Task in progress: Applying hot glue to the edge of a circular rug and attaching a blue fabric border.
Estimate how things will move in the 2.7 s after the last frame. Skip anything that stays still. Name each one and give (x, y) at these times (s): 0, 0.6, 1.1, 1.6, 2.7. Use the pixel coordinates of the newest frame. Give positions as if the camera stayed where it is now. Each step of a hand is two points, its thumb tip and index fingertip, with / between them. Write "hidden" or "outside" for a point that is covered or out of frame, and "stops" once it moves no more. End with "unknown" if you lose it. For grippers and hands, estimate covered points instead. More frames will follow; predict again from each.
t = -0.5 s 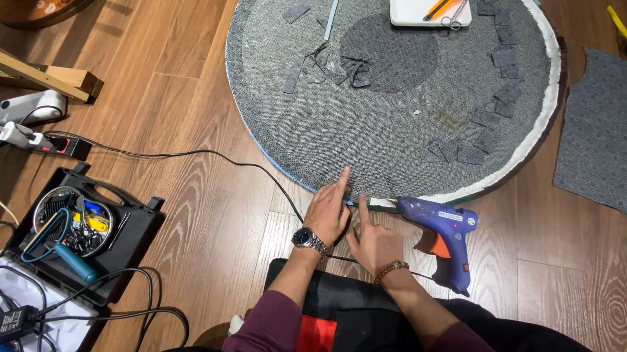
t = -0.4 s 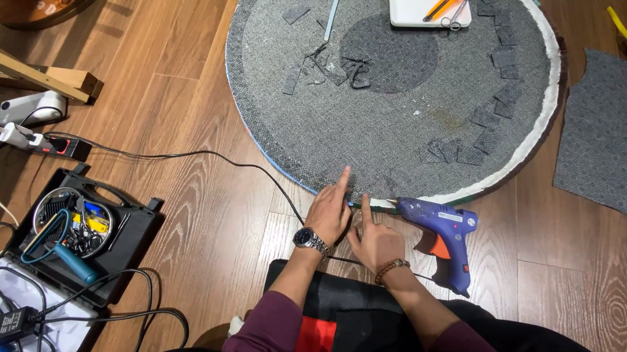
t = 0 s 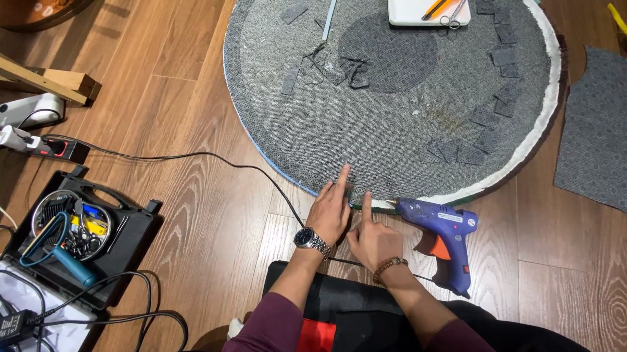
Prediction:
left hand: (345, 202)/(346, 164) (343, 197)/(338, 160) (341, 196)/(335, 159) (333, 192)/(326, 155) (334, 195)/(328, 158)
right hand: (353, 231)/(369, 190) (354, 229)/(367, 193) (353, 225)/(363, 191) (345, 236)/(349, 217) (347, 231)/(350, 218)

